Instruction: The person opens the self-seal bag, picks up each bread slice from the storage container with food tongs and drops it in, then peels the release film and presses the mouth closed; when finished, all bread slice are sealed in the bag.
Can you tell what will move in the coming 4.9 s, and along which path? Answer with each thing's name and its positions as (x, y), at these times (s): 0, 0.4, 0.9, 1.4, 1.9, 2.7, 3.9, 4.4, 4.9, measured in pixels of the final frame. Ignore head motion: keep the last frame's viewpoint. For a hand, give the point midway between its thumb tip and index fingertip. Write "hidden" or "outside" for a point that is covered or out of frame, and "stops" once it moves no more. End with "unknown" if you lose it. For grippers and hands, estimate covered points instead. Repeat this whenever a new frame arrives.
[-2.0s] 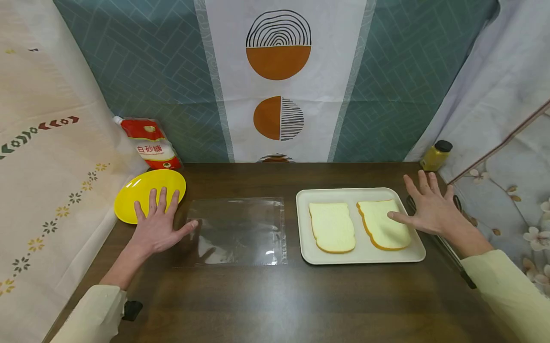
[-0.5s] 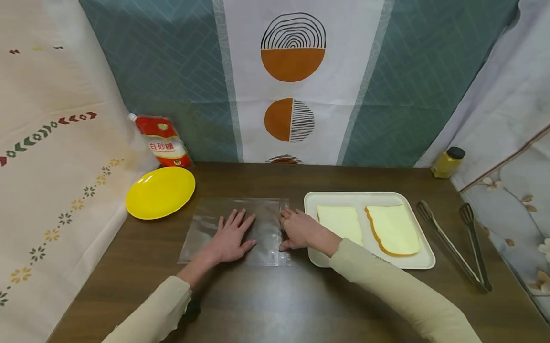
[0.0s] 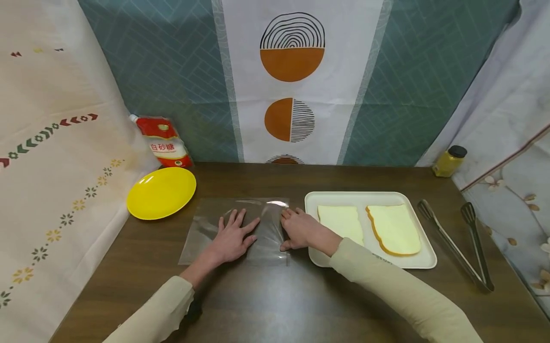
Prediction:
left hand: (255, 229) (255, 229) (253, 228) (250, 225) (249, 222) (246, 219) stops
right hand: (277, 234) (278, 235) (278, 234) (278, 235) (279, 234) (275, 234) (353, 207) (452, 217) (464, 236)

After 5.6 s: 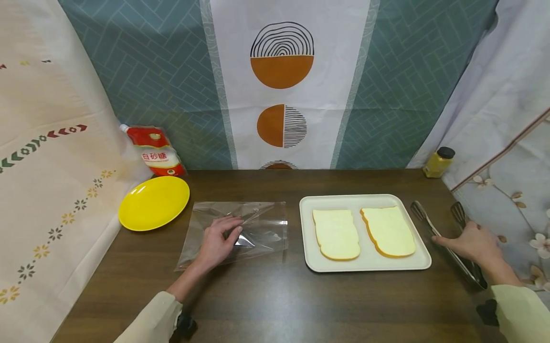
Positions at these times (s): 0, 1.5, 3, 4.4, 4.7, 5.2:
metal food tongs: (457, 245) (424, 276) (413, 276) stops
right hand: (454, 233) (417, 257) (406, 263) (407, 264) (409, 263) (409, 270)

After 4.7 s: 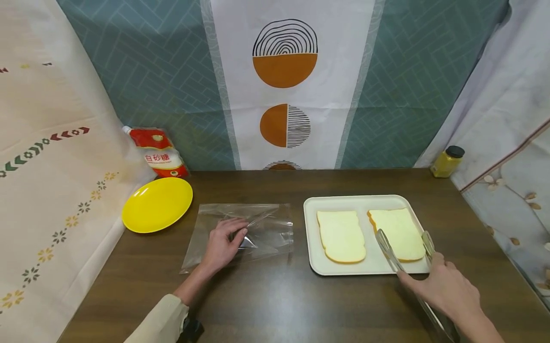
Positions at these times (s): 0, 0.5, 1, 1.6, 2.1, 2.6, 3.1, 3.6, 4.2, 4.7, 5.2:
metal food tongs: (423, 281) (422, 283) (423, 284) (430, 281) (429, 274) (398, 265) (364, 250) (344, 242) (318, 236) (313, 235) (305, 233)
white bread slice: (396, 234) (397, 234) (396, 234) (400, 225) (378, 220) (336, 225) (300, 231) (285, 231) (261, 232) (257, 232) (251, 229)
right hand: (417, 267) (417, 274) (417, 276) (428, 268) (415, 263) (378, 256) (346, 247) (328, 241) (304, 236) (300, 235) (292, 233)

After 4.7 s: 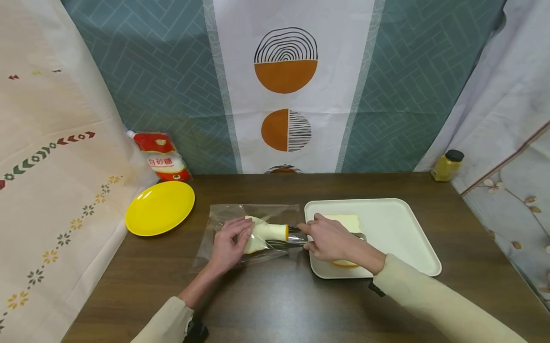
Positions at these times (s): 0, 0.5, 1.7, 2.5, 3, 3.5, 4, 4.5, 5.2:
metal food tongs: (314, 237) (306, 236) (292, 236) (287, 236) (284, 236) (285, 235) (285, 233) (287, 232) (303, 230)
white bread slice: (259, 234) (252, 232) (242, 231) (238, 233) (236, 233) (238, 232) (239, 233) stops
right hand: (300, 238) (293, 235) (279, 236) (273, 234) (270, 234) (271, 232) (272, 231) (271, 229) (289, 229)

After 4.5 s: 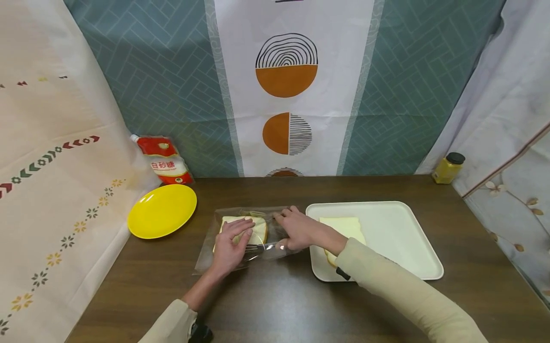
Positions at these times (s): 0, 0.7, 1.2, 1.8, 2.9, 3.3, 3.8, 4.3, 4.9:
metal food tongs: (288, 234) (304, 233) (350, 241) (376, 267) (364, 290) (359, 288) (357, 288) (363, 287) (382, 279)
white bread slice: (343, 242) (343, 242) (343, 242) (343, 242) (343, 242) (343, 242) (344, 243) (345, 234) (340, 230)
right hand: (272, 231) (290, 231) (336, 235) (366, 258) (359, 284) (353, 281) (352, 282) (357, 280) (369, 267)

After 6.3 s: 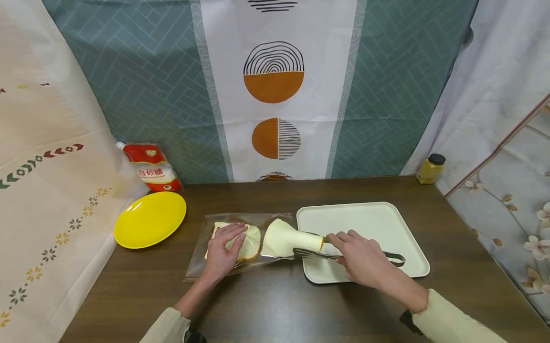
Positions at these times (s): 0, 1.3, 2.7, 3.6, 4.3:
metal food tongs: (348, 252) (300, 240) (281, 240) (275, 237) (273, 236)
white bread slice: (290, 240) (251, 237) (234, 237) (230, 240) (229, 239)
right hand: (331, 251) (286, 240) (269, 237) (262, 236) (261, 235)

